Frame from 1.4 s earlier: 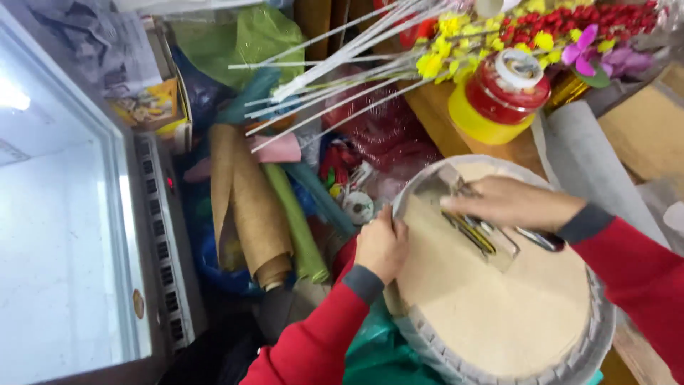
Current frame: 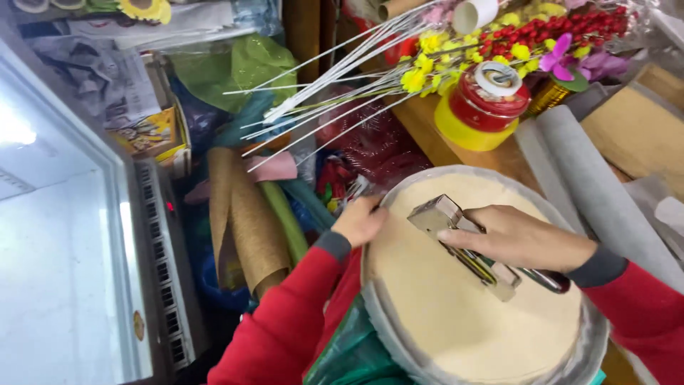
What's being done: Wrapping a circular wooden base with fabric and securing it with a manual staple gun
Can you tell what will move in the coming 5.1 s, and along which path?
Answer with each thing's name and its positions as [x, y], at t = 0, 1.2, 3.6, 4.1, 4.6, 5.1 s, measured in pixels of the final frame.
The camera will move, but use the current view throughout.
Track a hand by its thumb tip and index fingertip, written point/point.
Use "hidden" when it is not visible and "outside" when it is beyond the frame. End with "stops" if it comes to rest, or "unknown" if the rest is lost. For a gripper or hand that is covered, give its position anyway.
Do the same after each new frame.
round wooden base wrapped in grey fabric: [483, 278] [483, 280] outside [569, 283] [679, 324] [627, 293]
metal staple gun: [470, 244] [456, 230] outside stops
left hand: [382, 210]/[390, 203] [389, 225]/[373, 214] outside outside [583, 331]/[643, 203] [616, 369]/[655, 238]
right hand: [440, 236]/[436, 232] [416, 212]/[432, 224] outside outside outside outside

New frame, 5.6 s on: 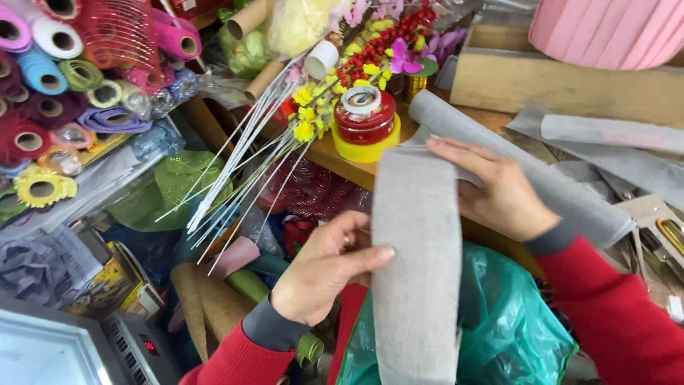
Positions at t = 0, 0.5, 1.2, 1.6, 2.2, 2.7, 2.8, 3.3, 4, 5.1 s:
round wooden base wrapped in grey fabric: [417, 267] [409, 264] [429, 279] [428, 278] [430, 278] [432, 280] [432, 279] [432, 276] [432, 273] [425, 268]
left hand: [387, 251]/[385, 230] [387, 270]/[378, 273] [416, 322]/[384, 331] [424, 325]/[378, 330] [430, 341]/[417, 307] [435, 341]/[424, 309] [435, 340]/[422, 311] [435, 367]/[411, 320] [429, 348]/[400, 330] [441, 304]/[382, 251]
right hand: [453, 184]/[434, 146] [428, 321]/[447, 317] [466, 353]/[475, 315] [467, 373]/[461, 338] [471, 358]/[471, 350] [473, 357]/[481, 341] [471, 350]/[476, 315] [467, 338]/[487, 348] [472, 332]/[489, 341] [459, 333]/[466, 338]

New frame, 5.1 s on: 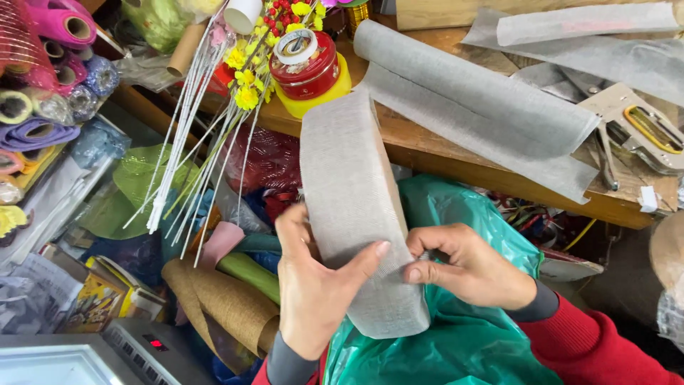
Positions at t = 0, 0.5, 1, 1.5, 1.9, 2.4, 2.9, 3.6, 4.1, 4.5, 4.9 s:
round wooden base wrapped in grey fabric: [361, 214] [352, 206] [361, 199] [354, 199] [346, 206] [347, 205] [339, 204] [341, 206] [345, 209] [348, 207] [340, 198]
left hand: [381, 248]/[313, 207] [369, 228]/[275, 181] [379, 258]/[272, 177] [360, 256]/[262, 183] [345, 255]/[252, 191] [345, 250]/[258, 183] [352, 244]/[331, 195] [353, 225]/[286, 156] [359, 227]/[304, 164] [370, 237]/[304, 164] [339, 246]/[283, 171]
right hand: [405, 273]/[417, 276] [381, 251]/[389, 249] [389, 238]/[387, 236] [367, 234]/[369, 219] [347, 233]/[342, 216] [351, 226]/[352, 228] [357, 238]/[360, 232] [367, 235]/[376, 227] [359, 234]/[367, 228] [361, 235]/[367, 206] [390, 206]/[382, 181]

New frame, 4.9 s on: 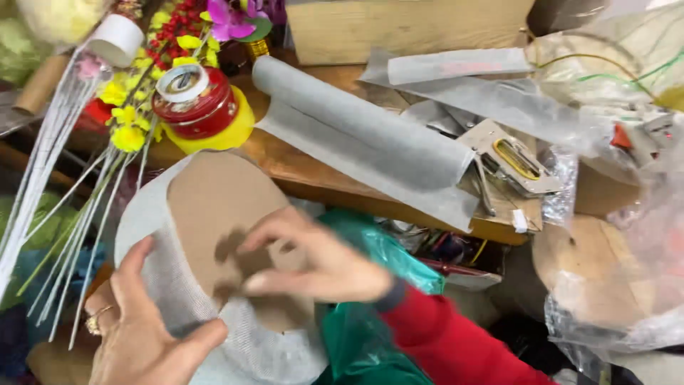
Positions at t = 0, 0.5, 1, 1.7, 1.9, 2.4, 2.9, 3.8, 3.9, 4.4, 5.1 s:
metal staple gun: [508, 160] hidden hidden [292, 362] [286, 364] [329, 352] outside outside outside outside outside
left hand: [216, 329]/[142, 243] [213, 322]/[147, 236] [204, 326]/[144, 241] [217, 316]/[155, 239] [213, 316]/[151, 241] [220, 315]/[154, 241] [230, 322]/[152, 249] [227, 335]/[158, 261] [221, 335]/[153, 264] [228, 329]/[160, 257] [231, 329]/[160, 262]

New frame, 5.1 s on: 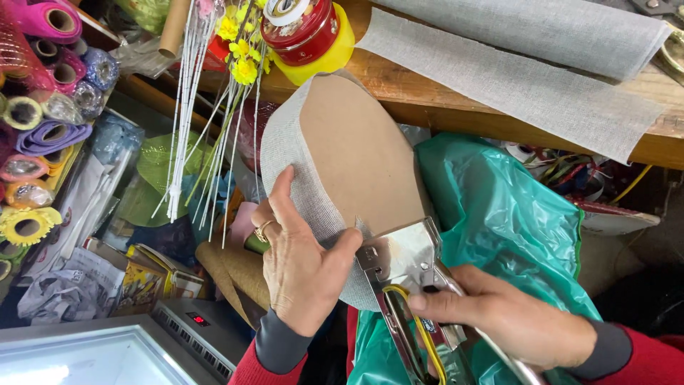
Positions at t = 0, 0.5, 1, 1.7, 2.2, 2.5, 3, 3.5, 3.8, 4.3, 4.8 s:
round wooden base wrapped in grey fabric: [345, 187] [343, 190] [339, 203] [315, 186] [308, 179] [308, 176] [310, 173] [309, 165] [316, 170] [308, 165] [309, 167]
metal staple gun: [415, 289] [422, 294] [464, 244] [400, 211] [374, 218] [398, 205] [400, 180] [381, 179] [380, 185] [403, 162] [390, 158]
left hand: [353, 234]/[289, 172] [330, 208]/[297, 169] [333, 207]/[279, 150] [324, 202]/[276, 147] [316, 205]/[267, 154] [293, 167]/[271, 143] [304, 170]/[265, 135] [308, 166]/[271, 131] [320, 174]/[276, 135] [297, 127]/[267, 122] [300, 141]/[263, 110]
right hand: [413, 297]/[418, 305] [409, 307]/[395, 292] [471, 279]/[462, 261] [397, 219]/[397, 208] [368, 225]/[380, 203] [405, 204]/[387, 203] [419, 171]/[382, 176] [373, 184]/[377, 186] [358, 184]/[382, 177] [398, 184]/[381, 169] [388, 179]/[374, 167]

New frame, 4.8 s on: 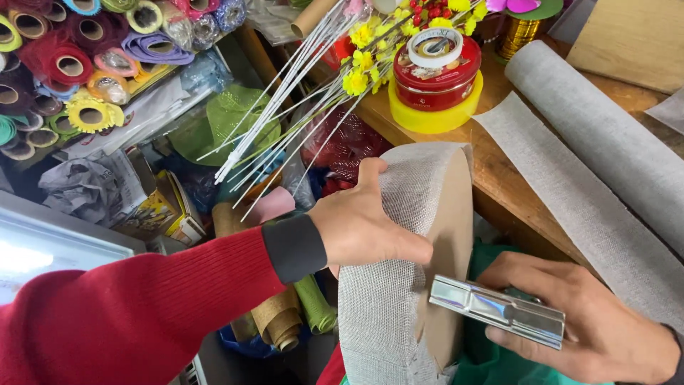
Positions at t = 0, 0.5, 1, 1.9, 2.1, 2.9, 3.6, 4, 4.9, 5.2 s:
round wooden base wrapped in grey fabric: [406, 267] [404, 259] [403, 269] [417, 256] [412, 259] [413, 256] [409, 260] [404, 264] [410, 248] [410, 253]
metal staple gun: [498, 310] [466, 296] [450, 286] [483, 259] [476, 260] [532, 277] [483, 249] [465, 242] [490, 231] [489, 234]
left hand: [422, 252]/[381, 169] [417, 252]/[384, 173] [414, 245]/[378, 176] [443, 217]/[400, 157] [441, 215]/[399, 157] [454, 190]/[418, 155] [450, 197]/[414, 157] [439, 190]/[406, 157] [456, 177]/[428, 157] [456, 179]/[430, 158]
right hand: [487, 335]/[470, 301] [455, 317]/[457, 307] [430, 306]/[451, 299] [480, 294]/[464, 280] [458, 291]/[461, 286] [525, 309]/[487, 251] [467, 271]/[440, 228] [437, 259]/[437, 250] [482, 236]/[464, 232] [466, 241]/[448, 227]

